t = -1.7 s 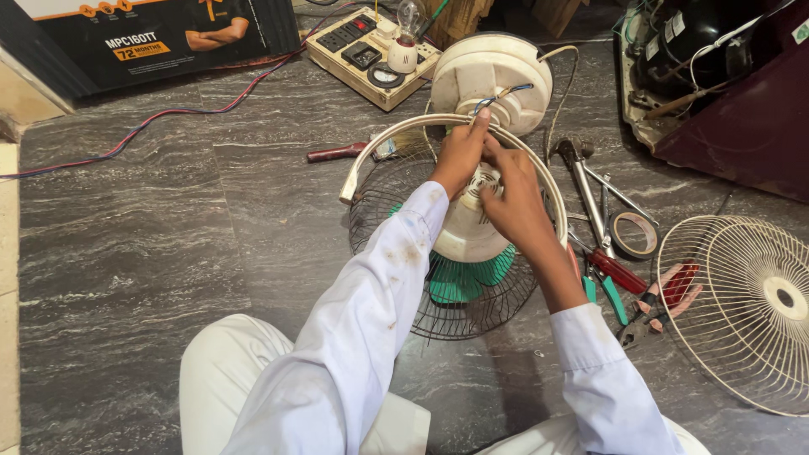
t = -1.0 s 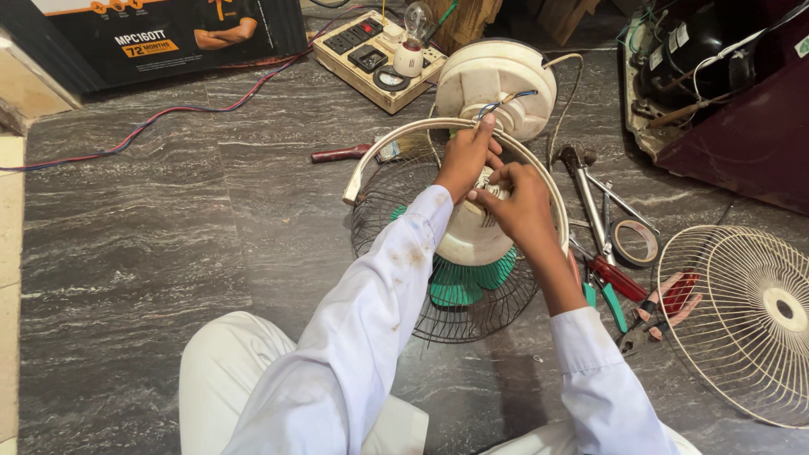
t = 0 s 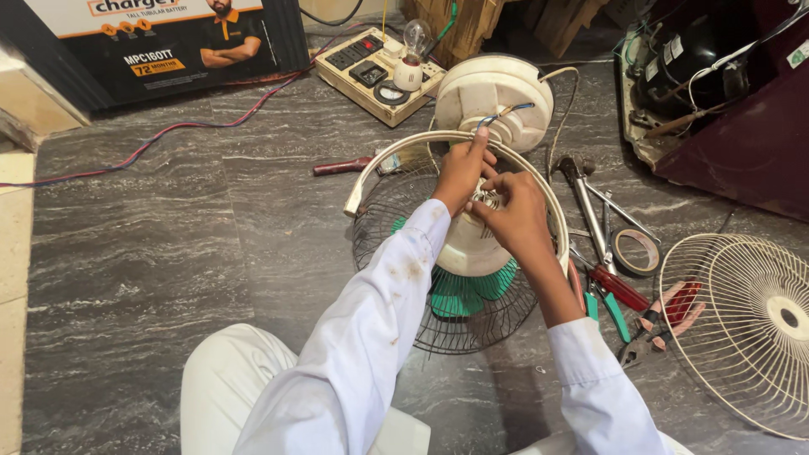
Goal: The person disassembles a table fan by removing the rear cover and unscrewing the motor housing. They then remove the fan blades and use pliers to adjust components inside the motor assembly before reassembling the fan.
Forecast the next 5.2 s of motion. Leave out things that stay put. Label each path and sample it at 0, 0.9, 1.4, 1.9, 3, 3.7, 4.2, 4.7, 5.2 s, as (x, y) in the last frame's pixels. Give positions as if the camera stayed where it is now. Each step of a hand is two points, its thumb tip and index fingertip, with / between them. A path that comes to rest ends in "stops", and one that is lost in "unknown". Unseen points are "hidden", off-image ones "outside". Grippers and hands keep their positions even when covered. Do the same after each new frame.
small dark metal screw: hidden hidden hidden hidden hidden (484, 188) (487, 185) (515, 195) (567, 173)
right hand: (472, 208)/(492, 186) (480, 204)/(498, 196) (490, 207)/(493, 177) (485, 205)/(494, 176) (479, 204)/(493, 189) (485, 198)/(486, 187) (484, 191)/(492, 183) (525, 192)/(518, 191) (534, 191)/(524, 193)

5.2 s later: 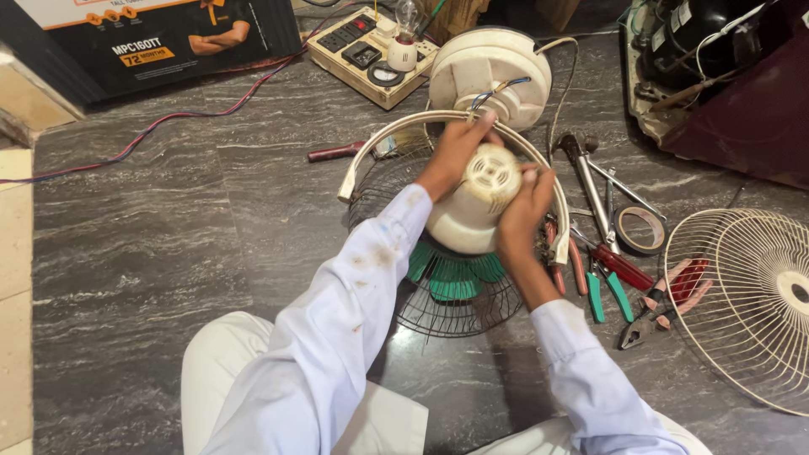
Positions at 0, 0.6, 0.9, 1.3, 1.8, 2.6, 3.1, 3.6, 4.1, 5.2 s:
cream plastic motor cover: (475, 202) (575, 182) (587, 217) (601, 287) (690, 386) stops
pale green cylindrical capacitor: hidden hidden (463, 176) (463, 176) hidden hidden (474, 178) (476, 178) (481, 175) (483, 182)
small dark metal screw: (566, 150) (662, 104) (632, 120) (592, 165) (560, 202) (548, 260) (538, 305) stops
left hand: (492, 114)/(499, 147) (614, 129)/(585, 81) (575, 122)/(586, 144) (567, 133)/(583, 120) (490, 154)/(465, 164) (493, 157)/(470, 164) (483, 163)/(485, 155) (483, 167)/(471, 169) (469, 183)/(475, 169) (466, 195)/(474, 174)
right hand: (534, 171)/(524, 173) (646, 107)/(632, 115) (626, 126)/(616, 132) (655, 145)/(659, 148) (553, 210)/(555, 201) (567, 290)/(579, 273) (476, 202)/(493, 176) (478, 211)/(494, 169) (477, 208)/(502, 152) (491, 195)/(492, 168)

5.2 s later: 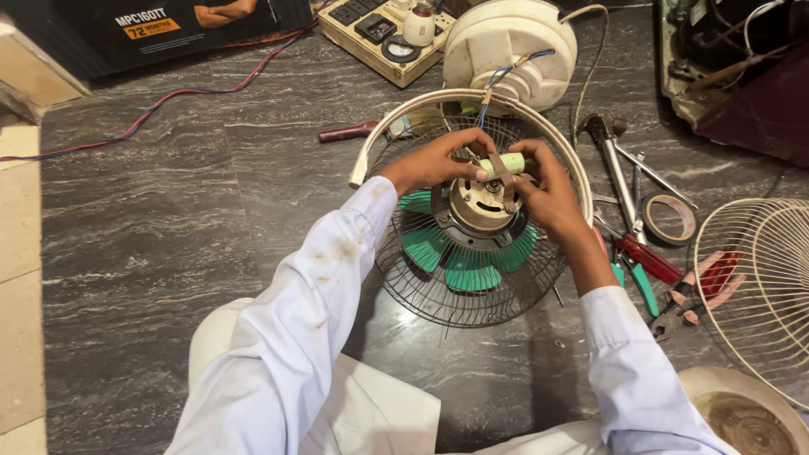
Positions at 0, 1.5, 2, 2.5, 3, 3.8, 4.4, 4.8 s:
pale green cylindrical capacitor: (502, 166) (498, 167) (495, 169) (492, 168) (483, 170) (482, 173) (485, 174) (490, 175)
left hand: (483, 179)/(492, 157) (480, 181)/(497, 152) (492, 183)/(490, 156) (489, 181)/(470, 158) (479, 182)/(461, 165) (481, 187)/(456, 165) (474, 194)/(490, 164) (478, 198)/(484, 164)
right hand: (510, 180)/(511, 152) (513, 185)/(512, 159) (518, 181)/(510, 166) (512, 178)/(505, 164) (515, 176)/(503, 165) (509, 191)/(516, 181) (500, 195)/(495, 167) (495, 196)/(499, 174)

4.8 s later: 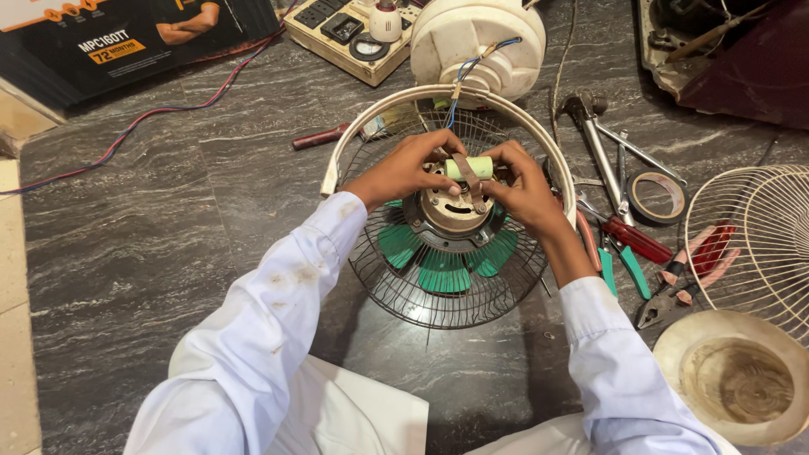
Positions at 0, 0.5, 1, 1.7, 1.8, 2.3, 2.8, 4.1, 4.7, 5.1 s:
pale green cylindrical capacitor: (469, 168) (468, 176) (477, 174) (473, 177) (474, 178) (475, 176) (469, 170) (531, 154) (525, 152) (535, 151)
left hand: (458, 193)/(461, 157) (455, 198)/(469, 165) (491, 214)/(480, 162) (488, 205)/(475, 165) (489, 206)/(475, 167) (489, 199)/(475, 168) (485, 191)/(451, 140) (476, 175)/(454, 140) (455, 172)/(440, 139) (460, 180)/(443, 143)
right hand: (477, 189)/(479, 166) (475, 197)/(484, 172) (478, 195)/(489, 174) (478, 194)/(495, 177) (481, 197)/(498, 180) (491, 200)/(492, 171) (480, 187)/(480, 163) (487, 183)/(488, 169) (477, 195)/(478, 165) (496, 174)/(488, 158)

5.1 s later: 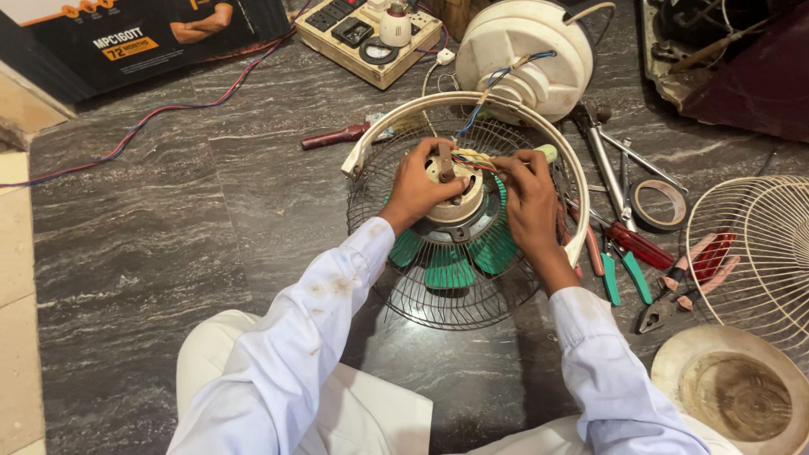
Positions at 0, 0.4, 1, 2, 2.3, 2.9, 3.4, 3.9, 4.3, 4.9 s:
table fan with wire guard and cream base: (455, 196) (456, 196) (468, 199) (469, 194) (469, 194) (470, 190) (472, 189) (477, 186) (470, 185) (463, 162)
pale green cylindrical capacitor: (545, 154) (512, 149) (512, 149) (512, 149) (512, 149) (512, 149) (512, 149) (512, 149) (512, 149) (464, 99)
green plastic fan blades: (450, 253) (450, 253) (450, 253) (450, 253) (450, 253) (450, 253) (450, 253) (450, 253) (450, 253) (483, 210)
left hand: (465, 183)/(449, 146) (465, 182)/(450, 145) (492, 201)/(469, 153) (468, 173)/(474, 143) (488, 190)/(473, 146) (487, 172)/(456, 138) (490, 181)/(464, 140) (492, 223)/(455, 143) (481, 213)/(436, 144) (453, 178)/(420, 152)
right hand: (501, 178)/(494, 162) (495, 185)/(487, 154) (515, 168)/(519, 186) (514, 179)/(516, 181) (512, 181)/(512, 200) (484, 190)/(505, 188) (507, 235)/(525, 215) (530, 205)/(594, 203) (537, 199)/(599, 215) (588, 140)/(598, 146)

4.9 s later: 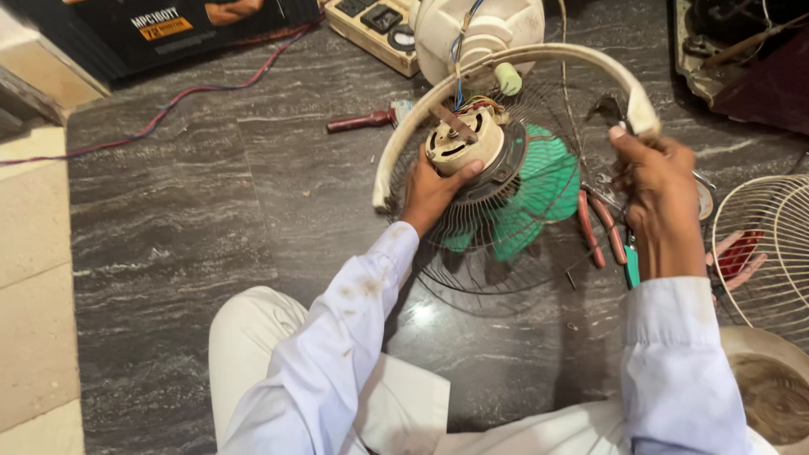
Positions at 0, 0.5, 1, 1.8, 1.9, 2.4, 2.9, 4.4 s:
table fan with wire guard and cream base: (487, 152) (498, 151) (498, 170) (477, 184) (477, 184) (471, 180) (477, 186) (469, 184)
green plastic fan blades: (516, 192) (561, 195) (591, 156) (525, 178) (526, 179) (514, 208) (525, 188) (492, 180)
left hand: (477, 167)/(443, 140) (426, 150)/(457, 151) (422, 200)/(495, 175) (312, 178)/(335, 193) (298, 120)/(299, 112) (474, 179)/(491, 136) (501, 178)/(488, 117) (458, 124)/(421, 99)
right hand: (616, 132)/(625, 140) (576, 96)/outside (465, 129)/(468, 100) (417, 220)/(412, 204) (417, 221)/(413, 207) (457, 186)/(470, 197) (519, 184)/(539, 185) (473, 194)/(541, 144)

